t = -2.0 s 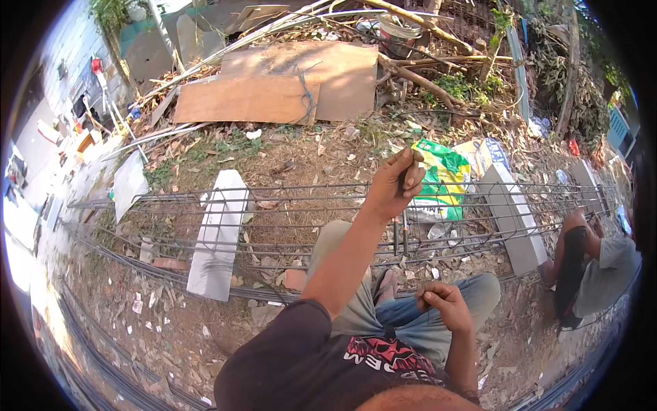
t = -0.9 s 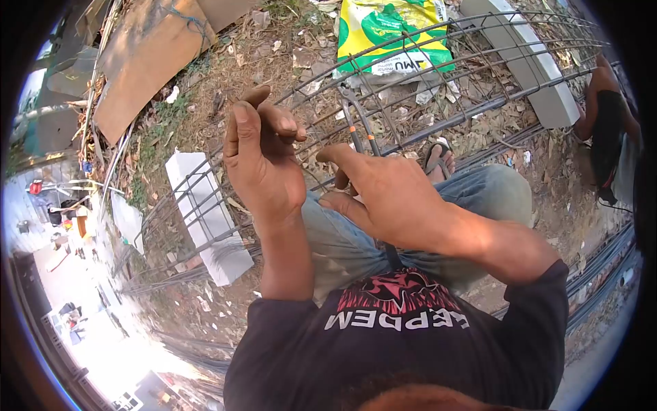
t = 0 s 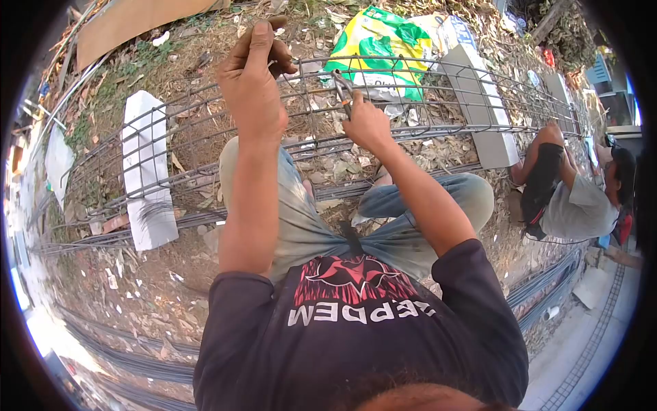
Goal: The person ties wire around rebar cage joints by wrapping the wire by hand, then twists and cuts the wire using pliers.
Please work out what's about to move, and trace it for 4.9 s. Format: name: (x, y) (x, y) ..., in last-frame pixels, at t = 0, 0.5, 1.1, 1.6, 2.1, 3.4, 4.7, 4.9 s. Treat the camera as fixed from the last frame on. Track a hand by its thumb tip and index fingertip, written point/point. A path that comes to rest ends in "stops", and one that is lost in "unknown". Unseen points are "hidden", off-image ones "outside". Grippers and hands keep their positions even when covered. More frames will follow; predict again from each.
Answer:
metal pliers with dark handles: (345, 95) (355, 61) (368, 54) (398, 73) (443, 91) (436, 105) stops
thin tie wire: hidden (272, 23) (283, 16) hidden hidden hidden (363, 81) (359, 87)
left hand: (259, 26)/(280, 23) (265, 27)/(284, 22) (279, 21)/(299, 20) (271, 22)/(286, 21) (329, 15)/(345, 20) (248, 18)/(284, 22) (349, 66)/(339, 75) (353, 81)/(342, 91)
right hand: (349, 120)/(359, 97) (381, 70)/(361, 51) (386, 60)/(367, 49) (396, 86)/(398, 82) (442, 106)/(450, 97) (449, 136)/(447, 125) (403, 101)/(392, 94) (380, 101)/(378, 100)

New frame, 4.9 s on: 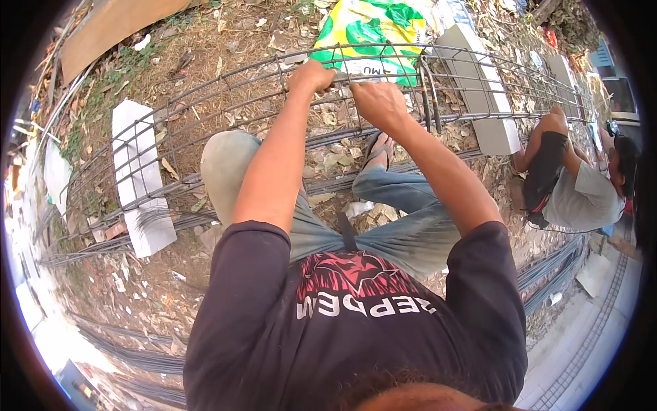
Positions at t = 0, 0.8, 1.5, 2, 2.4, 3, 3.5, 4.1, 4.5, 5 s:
thin tie wire: (341, 80) (350, 72) (344, 69) (345, 72) (353, 73) (355, 82) (368, 90) (356, 57) (344, 59) (350, 72)
left hand: (335, 73)/(325, 84) (344, 77)/(338, 76) (348, 76)/(341, 75) (350, 75)/(341, 76) (347, 75)/(341, 76) (348, 75)/(339, 76) (351, 81)/(346, 76) (352, 79)/(347, 79) (350, 76)/(346, 77) (347, 76)/(344, 77)
right hand: (363, 95)/(362, 94) (360, 78)/(363, 76) (353, 72)/(354, 71) (356, 76)/(359, 81) (369, 88)/(373, 80) (372, 109)/(371, 103) (399, 129)/(399, 128) (356, 32)/(362, 33) (351, 48)/(353, 44) (354, 43)/(353, 61)

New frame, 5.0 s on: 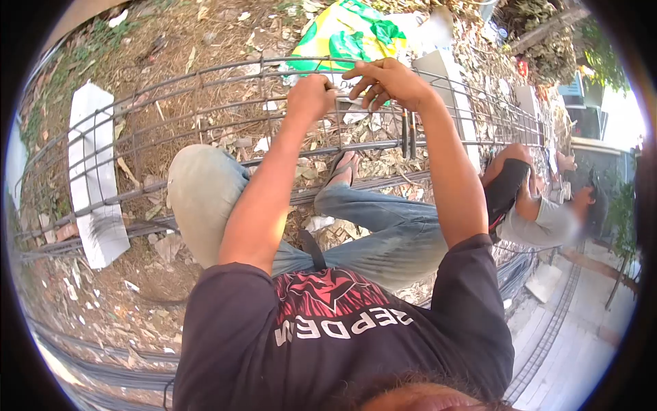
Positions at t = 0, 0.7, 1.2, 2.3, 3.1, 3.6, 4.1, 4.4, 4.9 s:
metal pliers with dark handles: (409, 128) (412, 106) (422, 113) (356, 91) (365, 85) (377, 85) (393, 70) (392, 63) (379, 59)
left hand: (335, 93)/(329, 94) (335, 68)/(314, 56) (339, 58)/(322, 57) (330, 55)/(326, 58) (330, 55)/(326, 59) (355, 88)/(367, 79) (382, 94)/(373, 80) (396, 86)/(381, 73) (388, 74)/(374, 63)
right hand: (357, 64)/(349, 81) (388, 128)/(408, 120) (410, 115)/(414, 123) (365, 95)/(379, 80) (383, 87)/(382, 81) (395, 100)/(397, 92) (412, 59)/(405, 49) (410, 65)/(411, 55) (390, 52)/(373, 39)

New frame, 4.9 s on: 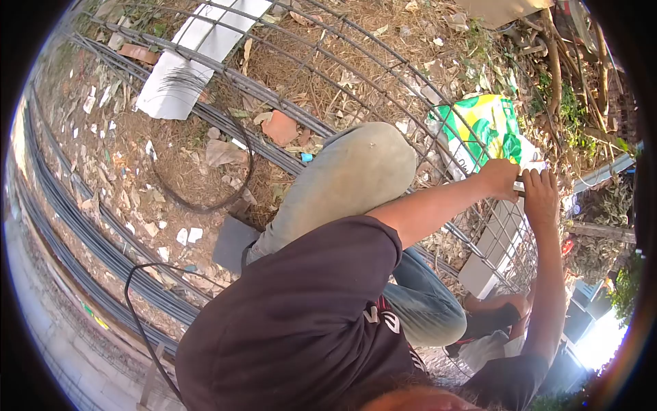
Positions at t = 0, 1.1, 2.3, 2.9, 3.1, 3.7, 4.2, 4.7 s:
metal pliers with dark handles: (518, 187) (515, 206) (486, 229) (500, 229) (504, 229) (514, 228) stops
thin tie wire: hidden hidden hidden hidden hidden hidden (510, 240) (502, 257)
left hand: (514, 200)/(511, 184) (493, 211)/(509, 185) (531, 153)/(517, 158) (468, 22)/(479, 47) (525, 99)/(518, 112) (502, 264)/(489, 258) (512, 230)/(502, 226) (518, 240)/(511, 235)
right hand: (528, 191)/(527, 174) (508, 224)/(517, 216) (472, 242)/(469, 213) (478, 223)/(487, 212) (485, 225)/(480, 215) (523, 262)/(525, 248) (518, 269)/(513, 260) (503, 278)/(489, 269)

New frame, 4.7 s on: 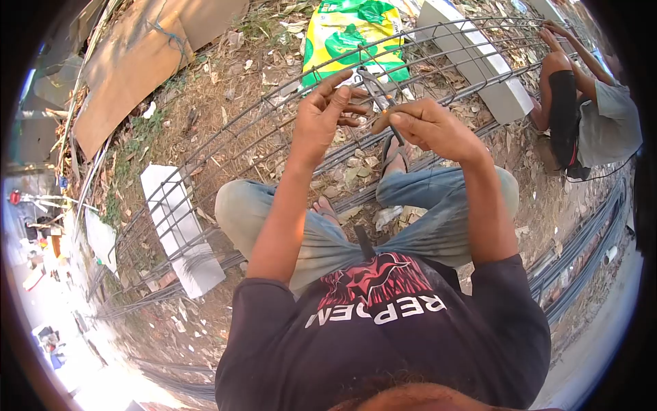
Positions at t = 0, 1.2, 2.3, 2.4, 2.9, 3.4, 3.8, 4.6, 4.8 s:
thin tie wire: (368, 107) (306, 61) (314, 74) (315, 72) (310, 62) stops
left hand: (345, 84)/(358, 82) (279, 44)/(279, 49) (310, 69)/(310, 74) (311, 64)/(311, 68) (313, 62)/(312, 64) (311, 63)/(311, 63) (313, 62)/(312, 64) (314, 70)/(314, 64) (312, 74)/(312, 66)
right hand: (391, 114)/(380, 129) (332, 77)/(336, 77) (326, 79)/(324, 76) (326, 80)/(325, 77) (309, 51)/(313, 48) (319, 65)/(324, 62) (315, 57)/(314, 56) (326, 56)/(326, 58) (321, 51)/(319, 51)

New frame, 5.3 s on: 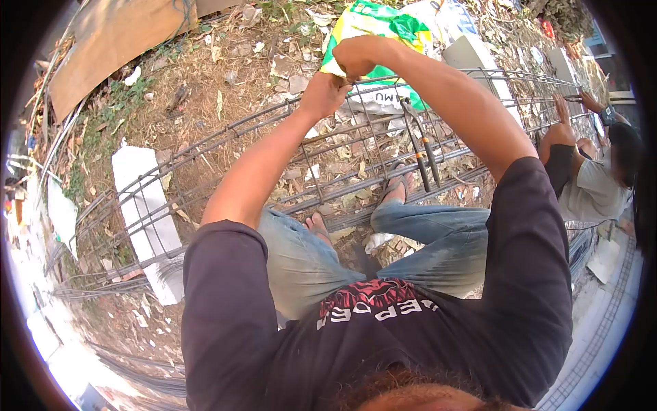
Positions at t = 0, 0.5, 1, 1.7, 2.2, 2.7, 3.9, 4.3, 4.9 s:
metal pliers with dark handles: (419, 142) (419, 142) (415, 128) (364, 61) (384, 49) (574, 87) (370, 62) (363, 71) (362, 75)
left hand: (351, 91)/(350, 83) (325, 85)/(314, 70) (261, 113)/(233, 102) (227, 133)/(209, 114) (230, 133)/(210, 116) (228, 130)/(209, 118) (227, 132)/(211, 124) stops
right hand: (354, 79)/(358, 75) (431, 96)/(441, 97) (426, 145)/(429, 132) (400, 51)/(385, 46) (429, 61)/(422, 65) (575, 78)/(570, 65) (400, 41)/(382, 36) (392, 62)/(392, 49) (384, 70)/(401, 65)

